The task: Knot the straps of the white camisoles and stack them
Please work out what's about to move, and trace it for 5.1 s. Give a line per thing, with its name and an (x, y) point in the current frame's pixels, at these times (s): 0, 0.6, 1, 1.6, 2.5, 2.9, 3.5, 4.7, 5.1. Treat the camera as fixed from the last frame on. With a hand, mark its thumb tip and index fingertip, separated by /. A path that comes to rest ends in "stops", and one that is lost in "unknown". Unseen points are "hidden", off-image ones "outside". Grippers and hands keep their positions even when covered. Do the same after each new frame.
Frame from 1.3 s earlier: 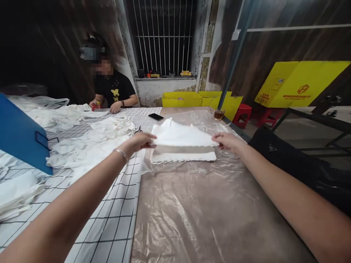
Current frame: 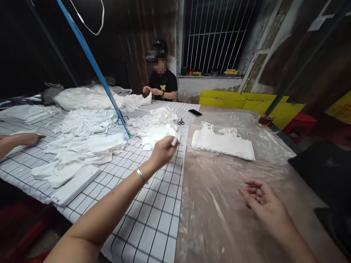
white camisole: (163, 137) (199, 222) (212, 211) (210, 209) (231, 173) (248, 192) (238, 139) (240, 261) (233, 254)
left hand: (177, 145)/(176, 150) (191, 196)/(190, 188) (191, 170)/(192, 183) (199, 203)/(193, 191) (238, 216)/(234, 191) (218, 197)/(206, 184) unknown
right hand: (239, 187)/(244, 182) (216, 228)/(219, 214) (244, 215)/(245, 204) (221, 212)/(229, 208) (258, 138)/(265, 137) (294, 165)/(318, 161) (317, 144)/(322, 150) (232, 222)/(246, 238) (221, 179)/(222, 179)

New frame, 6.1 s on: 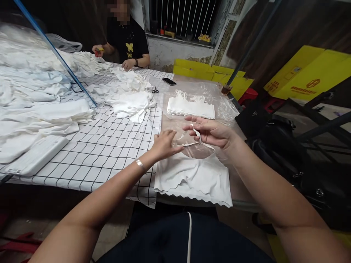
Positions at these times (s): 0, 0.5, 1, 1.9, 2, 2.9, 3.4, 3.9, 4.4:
left hand: (182, 147)/(178, 139) (183, 141)/(185, 143) unknown
right hand: (193, 127)/(187, 119) (182, 146)/(187, 148) (181, 147)/(181, 151) (194, 152)/(192, 153) (196, 149)/(195, 150) (196, 151)/(199, 151) (187, 156)/(189, 157) (183, 158)/(188, 160) (179, 164)/(182, 167)

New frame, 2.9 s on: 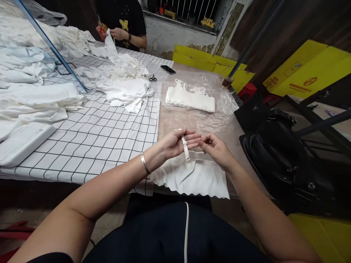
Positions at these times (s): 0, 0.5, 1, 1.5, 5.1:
white camisole: (192, 174) (190, 174) (189, 174) (190, 175) (174, 152)
left hand: (186, 130)/(195, 132) (185, 145)/(181, 147) (177, 162)/(174, 161) (176, 161)/(171, 163) (192, 121)/(207, 128)
right hand: (197, 144)/(200, 145) (187, 149)/(188, 150) (183, 151)/(187, 153) (177, 157)/(181, 160) (214, 141)/(211, 133)

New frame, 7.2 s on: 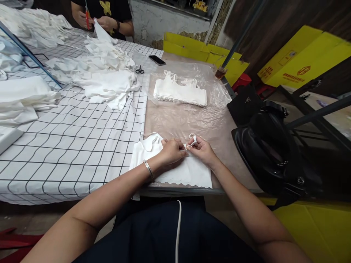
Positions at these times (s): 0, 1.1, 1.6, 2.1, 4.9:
white camisole: (174, 167) (173, 169) (173, 169) (175, 169) (178, 90)
left hand: (187, 153)/(184, 155) (187, 152)/(182, 155) (186, 153)/(183, 155) (184, 157)/(184, 149) (129, 85)/(128, 86)
right hand: (185, 148)/(190, 145) (185, 149)/(191, 149) (187, 149)/(190, 148) (192, 131)/(192, 129) unknown

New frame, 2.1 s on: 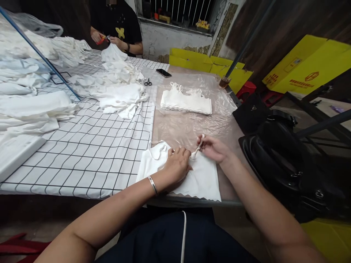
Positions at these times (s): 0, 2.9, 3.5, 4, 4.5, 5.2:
white camisole: (184, 178) (185, 100) stops
white camisole: hidden (124, 85) (155, 154) (161, 165) (177, 166) (163, 163)
left hand: (191, 165)/(190, 157) (140, 98)/(139, 98) (144, 138)/(140, 133) (131, 165)/(124, 164) (158, 175)/(155, 167) (217, 110)/(216, 113)

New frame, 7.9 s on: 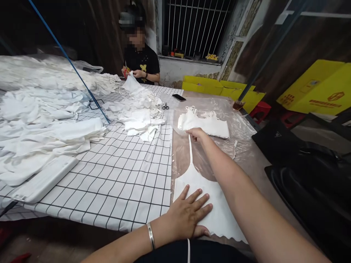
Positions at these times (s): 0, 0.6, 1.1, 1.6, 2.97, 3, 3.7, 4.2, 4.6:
white camisole: (207, 203) (222, 217) (214, 210) (213, 208) (213, 208) (214, 208) (217, 206) (216, 212) (214, 208)
left hand: (213, 236)/(213, 206) (206, 177)/(209, 185) (204, 174)/(199, 177) (197, 190)/(195, 188) (205, 229)/(207, 208) (206, 233)/(207, 210) (216, 188)/(215, 189) (234, 162)/(234, 159) (246, 128)/(247, 127)
right hand: (181, 130)/(187, 133) (214, 204)/(208, 205) (215, 193)/(212, 190) (210, 176)/(208, 174) (198, 160)/(200, 159) (197, 155)/(199, 155) (236, 147)/(246, 153) (237, 170)/(236, 173) (219, 205)/(215, 195)

